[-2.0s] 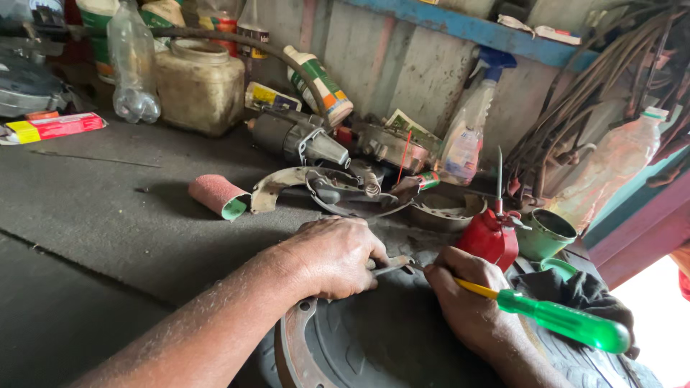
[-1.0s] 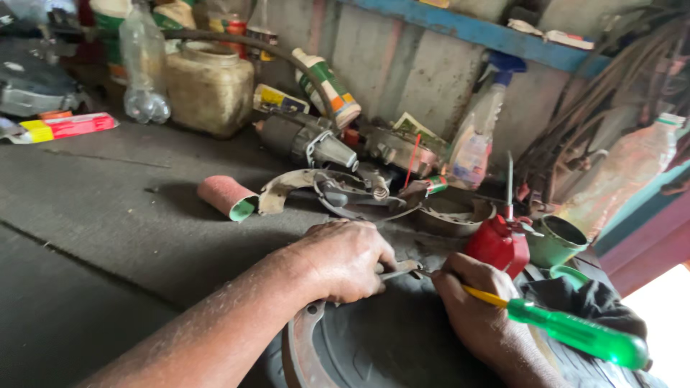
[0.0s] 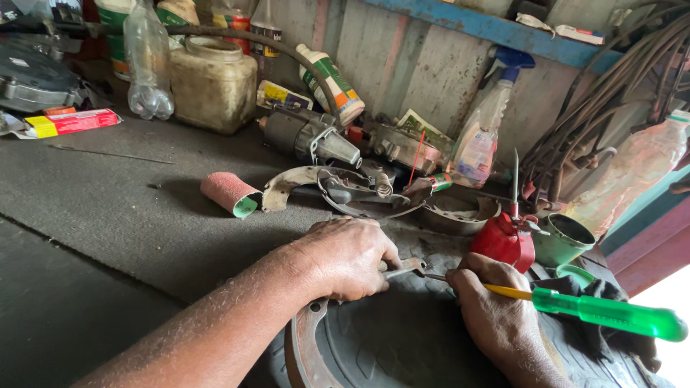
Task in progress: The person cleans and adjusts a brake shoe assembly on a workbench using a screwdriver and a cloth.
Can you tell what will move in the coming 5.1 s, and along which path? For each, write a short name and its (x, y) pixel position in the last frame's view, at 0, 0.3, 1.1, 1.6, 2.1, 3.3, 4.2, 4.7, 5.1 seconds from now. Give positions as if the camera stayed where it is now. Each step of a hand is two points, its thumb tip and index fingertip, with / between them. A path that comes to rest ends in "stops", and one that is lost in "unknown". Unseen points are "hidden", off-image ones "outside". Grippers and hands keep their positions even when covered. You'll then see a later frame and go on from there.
green and yellow screwdriver: (546, 301) (541, 289) (504, 290) (523, 294) (535, 286) (530, 291) (528, 285) (530, 282) (539, 280)
right hand: (454, 272)/(460, 283) (451, 274)/(451, 275) (440, 262)/(450, 274) (445, 261)/(454, 271) (452, 261)/(458, 268) (451, 265)/(456, 273) (451, 261)/(458, 271) (455, 258)/(456, 261) (459, 249)/(454, 251)

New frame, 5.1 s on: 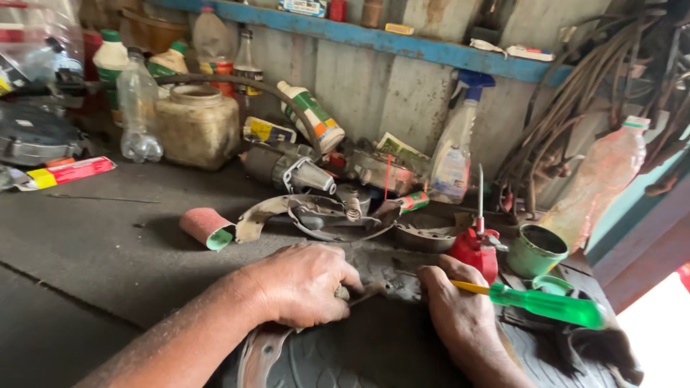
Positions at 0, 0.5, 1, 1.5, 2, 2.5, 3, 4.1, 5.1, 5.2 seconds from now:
green and yellow screwdriver: (502, 294) (493, 315) (513, 307) (503, 310) (499, 298) (495, 305) (502, 306) (505, 303) (486, 316) (483, 324)
curved metal brake shoe with lever: (267, 341) (276, 320) (264, 366) (262, 371) (283, 311) (276, 339) (283, 337) (285, 333) stops
dirty beige cloth: (341, 292) (329, 251) (388, 291) (392, 310) (310, 259) (256, 264) stops
left hand: (337, 311)/(355, 293) (337, 263)/(336, 250) (375, 294)/(388, 267) (362, 311)/(362, 302) (308, 243)/(300, 236) (349, 304)/(365, 289) (356, 310)/(356, 282) (347, 318)/(357, 284) stops
right hand: (423, 269)/(422, 271) (413, 277)/(425, 287) (426, 268)/(426, 280) (417, 273)/(426, 286) (419, 284)/(432, 292) (409, 291)/(419, 294) (413, 292)/(411, 288) (430, 281)/(436, 263) (401, 291)/(396, 288) (397, 292)/(395, 290)

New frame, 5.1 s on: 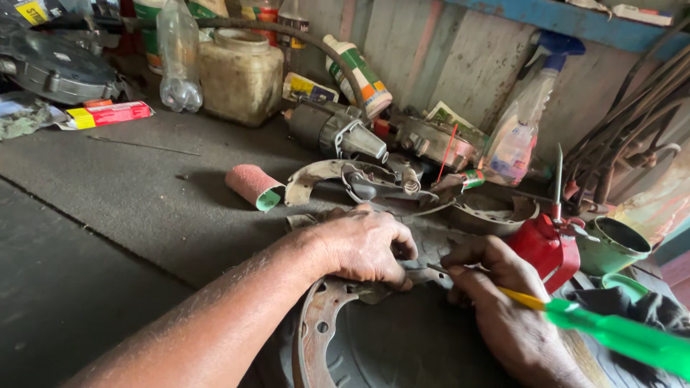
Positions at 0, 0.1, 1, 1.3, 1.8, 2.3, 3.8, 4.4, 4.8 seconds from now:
green and yellow screwdriver: (561, 313) (556, 321) (541, 356) (592, 351) (507, 344) (521, 352) (597, 332) (524, 339) (497, 339)
curved metal brake shoe with lever: (332, 296) (334, 300) (336, 297) (341, 299) (338, 299) (341, 298) stops
left hand: (402, 292)/(409, 259) (404, 293)/(410, 259) (400, 287)/(410, 259) (401, 284)/(409, 262) (402, 283)/(409, 259) (403, 280)/(411, 261) (399, 273)/(417, 269) (395, 273)/(413, 270) (394, 270)/(411, 264)
right hand: (460, 273)/(452, 268) (454, 273)/(450, 270) (452, 284)/(459, 277) (471, 296)/(475, 289) (455, 307)/(462, 299) (454, 304)/(454, 289) (500, 270)/(506, 262) (445, 295)/(447, 282) (443, 293)/(441, 277)

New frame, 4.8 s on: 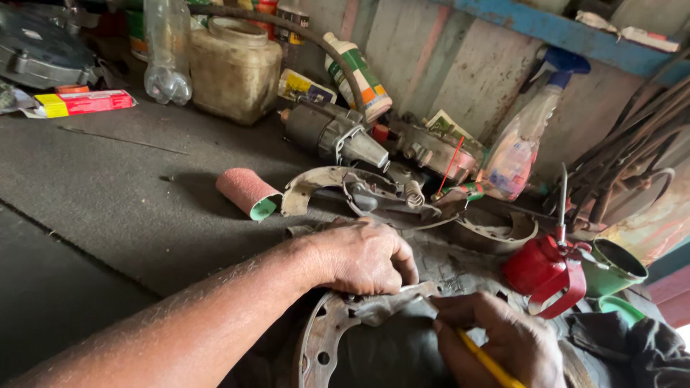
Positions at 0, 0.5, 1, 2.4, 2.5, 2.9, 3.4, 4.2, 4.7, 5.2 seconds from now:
green and yellow screwdriver: (496, 370) (513, 371) (520, 365) (494, 374) (515, 378) (479, 380) (463, 378) (437, 383) (471, 374) (446, 374)
left hand: (390, 290)/(408, 283) (393, 291)/(409, 285) (392, 290)/(408, 285) (391, 292)/(407, 289) (390, 291)/(407, 287) (389, 293)/(406, 289) (389, 294)/(408, 292) (386, 279)/(416, 288) (385, 277)/(416, 288) (382, 278)/(420, 291)
right hand: (441, 317)/(440, 300) (447, 313)/(448, 297) (448, 315)/(448, 299) (445, 326)/(450, 311) (445, 328)/(446, 312) (431, 329)/(433, 315) (425, 329)/(426, 314) (410, 345)/(414, 341) (416, 339)/(424, 328) (400, 349)/(409, 340)

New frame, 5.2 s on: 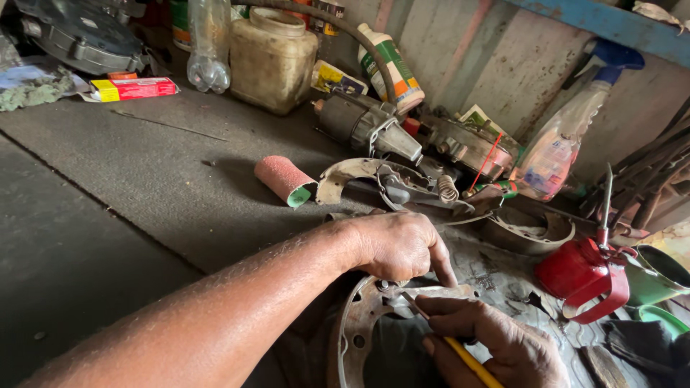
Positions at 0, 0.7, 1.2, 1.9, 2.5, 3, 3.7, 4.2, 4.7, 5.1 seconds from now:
green and yellow screwdriver: (477, 366) (469, 366) (469, 371) (518, 365) hidden hidden hidden hidden outside outside
dirty beige cloth: (340, 217) (338, 216) (339, 217) (340, 215) (446, 227) (479, 279) (495, 309) (438, 287) (471, 269) (471, 259)
left hand: (411, 267)/(450, 283) (415, 265)/(449, 282) (418, 266)/(450, 281) (415, 253)/(445, 269) (451, 197)/(493, 185) (437, 187)/(428, 180) (425, 228)/(428, 216) (422, 232)/(427, 220) stops
right hand: (429, 338)/(439, 330) (417, 326)/(418, 305) (417, 326)/(421, 315) (461, 315)/(463, 297) (525, 307)/(528, 266) (498, 288)/(490, 248) (534, 319)/(526, 296) (494, 308)/(468, 288) (534, 291)/(517, 259) (505, 319)/(476, 288)

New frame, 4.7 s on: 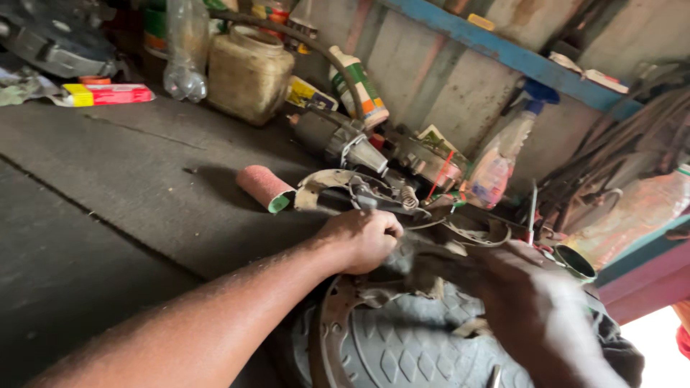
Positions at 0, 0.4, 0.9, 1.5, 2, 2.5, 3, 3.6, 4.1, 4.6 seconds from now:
green and yellow screwdriver: (495, 377) (495, 377) (495, 377) (495, 377) (495, 377) (495, 377) (495, 377) (495, 377) (558, 356) (626, 333)
curved metal brake shoe with lever: (344, 296) (348, 293) (352, 298) (361, 290) (382, 276) (431, 317) (424, 330) (452, 360) (417, 354) (430, 356)
dirty beige cloth: (433, 272) (433, 263) (476, 297) (500, 314) (489, 317) (488, 315) (527, 316) (452, 301) (331, 308) (351, 338)
left hand: (394, 244)/(396, 237) (393, 240)/(396, 235) (422, 289)/(395, 270) (428, 265)/(424, 244) (402, 200)/(403, 210) (442, 281)/(449, 293) (436, 310)/(399, 312) (490, 277)/(495, 272) (421, 325)/(401, 303) (424, 376)/(411, 333)
right hand: (482, 288)/(469, 262) (460, 313)/(437, 288) (530, 327)/(522, 315) (557, 328)/(546, 319) (557, 335)/(546, 327) (548, 329)/(536, 319) (594, 323)/(570, 303) (493, 348)/(477, 310) outside/(477, 383) (531, 342)/(547, 325)

